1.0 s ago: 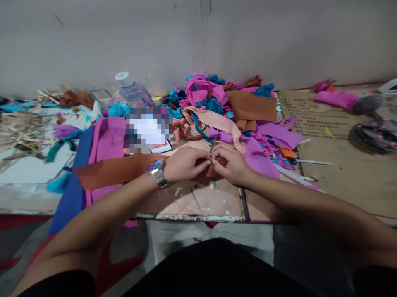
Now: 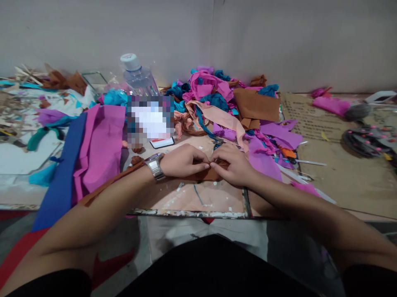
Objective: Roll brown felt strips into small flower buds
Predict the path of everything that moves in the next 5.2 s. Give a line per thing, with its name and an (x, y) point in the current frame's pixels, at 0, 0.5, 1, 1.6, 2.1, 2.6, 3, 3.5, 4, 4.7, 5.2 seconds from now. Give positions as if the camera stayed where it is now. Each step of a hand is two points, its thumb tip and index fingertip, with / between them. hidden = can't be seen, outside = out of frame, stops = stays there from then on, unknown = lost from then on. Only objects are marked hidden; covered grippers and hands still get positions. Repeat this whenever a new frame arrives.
long brown felt strip: (197, 176) (191, 174) (196, 178) (192, 177) (189, 177) (185, 177) (188, 178) (186, 177) (198, 175) (159, 156) (159, 155)
left hand: (209, 166)/(204, 171) (206, 163)/(204, 164) (211, 168)/(204, 173) (206, 166)/(204, 172) (206, 166)/(202, 172) (209, 162)/(203, 169) (211, 162)/(204, 168) (211, 160)/(205, 168) (211, 161)/(206, 167) (210, 161)/(206, 164) (211, 162)/(209, 164)

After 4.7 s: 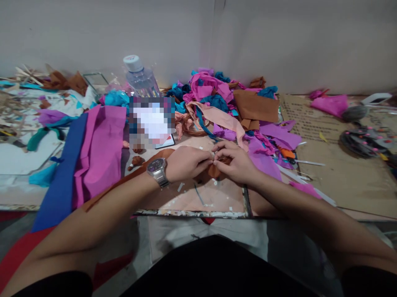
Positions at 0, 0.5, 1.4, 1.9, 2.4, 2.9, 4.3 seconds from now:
long brown felt strip: (160, 156) (161, 156) (188, 171) (180, 167) (191, 174) (194, 171) (198, 175)
left hand: (211, 161)/(206, 165) (211, 162)/(210, 164) (204, 158)/(202, 162) (192, 151)/(195, 153) (205, 161)/(206, 163) (197, 156)/(202, 159) (208, 164)/(207, 167)
right hand: (215, 162)/(216, 164) (215, 162)/(216, 164) (221, 160)/(223, 163) (223, 159)/(224, 161) (219, 163)/(221, 165) (220, 162)/(221, 164) (216, 161)/(217, 164)

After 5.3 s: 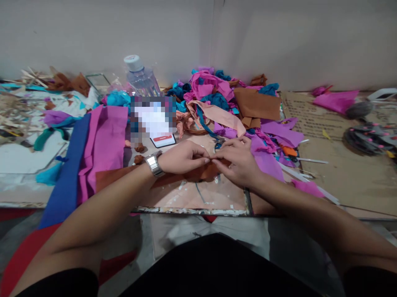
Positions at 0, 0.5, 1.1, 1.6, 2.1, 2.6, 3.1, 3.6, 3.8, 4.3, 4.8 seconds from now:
long brown felt strip: (192, 175) (194, 177) (185, 177) (185, 176) (195, 175) (135, 172) (134, 172) (185, 175) (183, 175) (181, 177) (180, 178)

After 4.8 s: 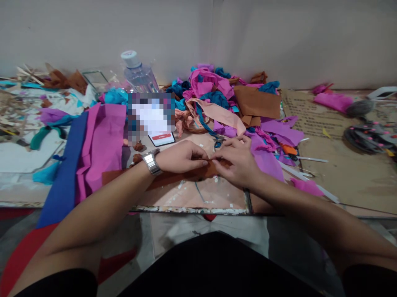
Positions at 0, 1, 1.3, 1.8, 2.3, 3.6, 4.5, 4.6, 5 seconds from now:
long brown felt strip: (180, 177) (178, 178) (178, 178) (192, 179) (134, 171) (180, 175) (197, 147) (196, 147) (201, 155)
left hand: (207, 164)/(206, 167) (212, 159)/(206, 165) (212, 158)/(207, 164) (211, 159)/(209, 163) (212, 160)/(209, 162) (209, 164)/(204, 168) (180, 141)/(185, 142) (180, 141)/(184, 141) (190, 147)/(198, 145)
right hand: (215, 160)/(212, 160) (216, 161)/(211, 162) (216, 159)/(212, 158) (214, 158)/(215, 160) (216, 159)/(218, 161) (213, 162)/(213, 162) (227, 146)/(227, 148) (224, 149)/(224, 151) (217, 156)/(217, 157)

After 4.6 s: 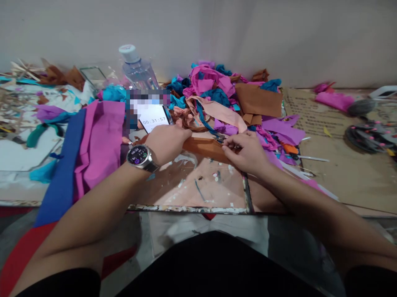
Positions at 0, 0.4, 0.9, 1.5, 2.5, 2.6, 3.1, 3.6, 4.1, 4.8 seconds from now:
long brown felt strip: (196, 146) (201, 154) (195, 140) (173, 149) (192, 174) (185, 173) (179, 175) (176, 174) stops
left hand: (180, 139)/(184, 139) (191, 145)/(199, 144) (174, 133)/(178, 133) (148, 93)/(152, 86) (210, 157)/(205, 163) (209, 157)/(204, 163) (210, 161)/(206, 165) (206, 160)/(207, 163) (210, 157)/(207, 162) (212, 155)/(208, 161)
right hand: (225, 148)/(225, 150) (218, 155)/(218, 156) (239, 137)/(238, 138) (229, 144)/(228, 146) (214, 156)/(212, 156) (214, 157)/(213, 156) (213, 158)/(213, 159) (213, 158)/(210, 158) (213, 157)/(212, 158) (213, 156)/(212, 156)

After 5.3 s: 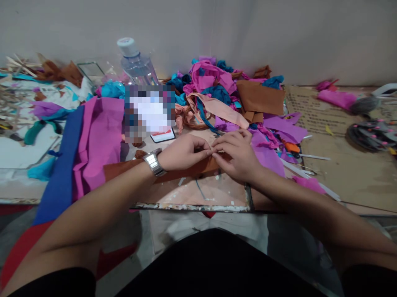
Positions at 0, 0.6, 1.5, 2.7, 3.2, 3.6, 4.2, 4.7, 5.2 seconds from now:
long brown felt strip: (177, 173) (140, 159) (185, 173) (182, 173) (180, 172) (180, 173) (198, 171) (205, 170) (207, 168)

